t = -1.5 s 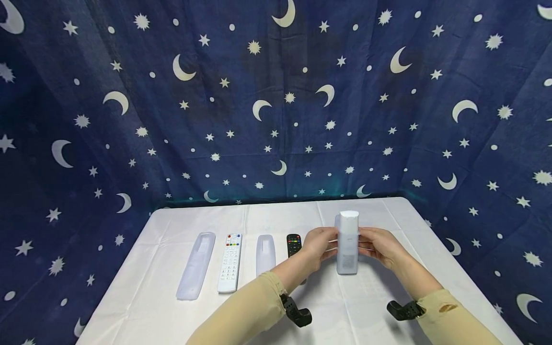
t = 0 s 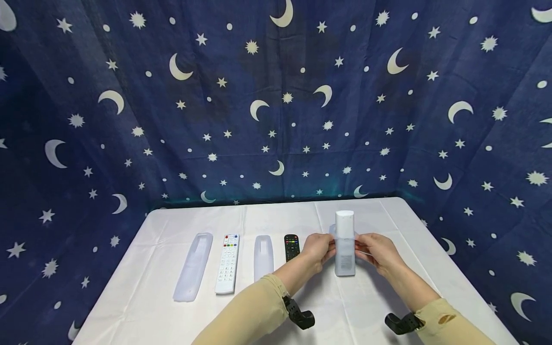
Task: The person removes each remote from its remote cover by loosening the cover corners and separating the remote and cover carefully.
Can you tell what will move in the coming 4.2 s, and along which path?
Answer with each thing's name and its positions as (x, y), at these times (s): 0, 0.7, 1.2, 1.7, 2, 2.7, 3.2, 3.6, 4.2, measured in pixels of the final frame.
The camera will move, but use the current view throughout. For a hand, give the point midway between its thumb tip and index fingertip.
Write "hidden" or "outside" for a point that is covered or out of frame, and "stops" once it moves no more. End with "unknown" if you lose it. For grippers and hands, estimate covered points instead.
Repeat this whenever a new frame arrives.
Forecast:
right hand: (359, 240) (359, 246) (358, 240) (359, 239) (359, 245) (358, 237) (348, 217) (344, 216) (344, 214)

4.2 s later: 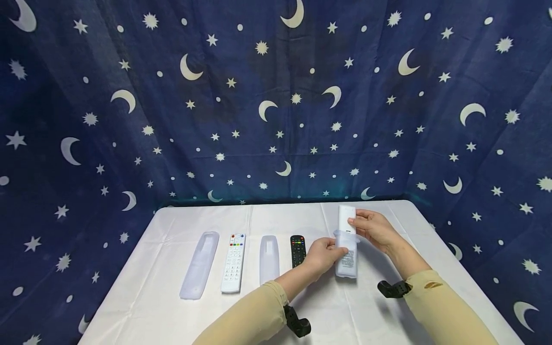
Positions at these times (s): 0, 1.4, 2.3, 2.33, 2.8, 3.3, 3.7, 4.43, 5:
left hand: (347, 250) (350, 256) (350, 261) (350, 261) (345, 249) (342, 243) (343, 250) stops

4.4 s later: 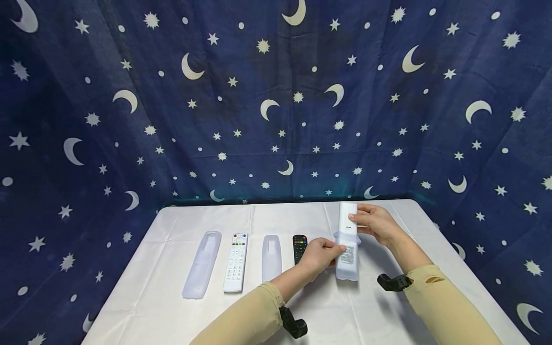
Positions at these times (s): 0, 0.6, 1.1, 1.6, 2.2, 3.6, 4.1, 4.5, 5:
left hand: (345, 251) (343, 249) (351, 253) (350, 259) (350, 261) (351, 264) (348, 255) (347, 251) (349, 250)

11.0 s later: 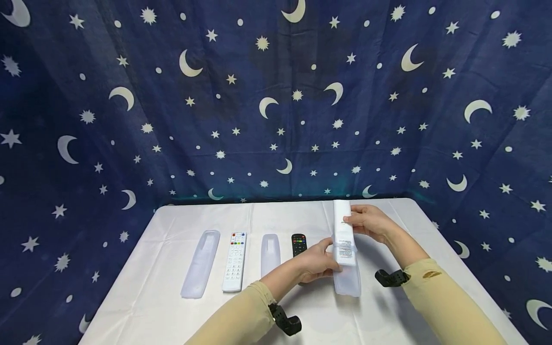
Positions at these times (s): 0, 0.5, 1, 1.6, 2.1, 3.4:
white remote control with back label: (344, 233) (343, 232) (342, 231) (341, 230) (358, 213) (368, 215)
translucent silicone remote cover: (347, 269) (347, 270) (344, 271) (344, 272) (342, 277) (338, 257)
left hand: (344, 256) (343, 255) (341, 255) (346, 262) (343, 270) (335, 249)
right hand: (347, 215) (347, 215) (346, 214) (347, 213) (368, 197) (376, 209)

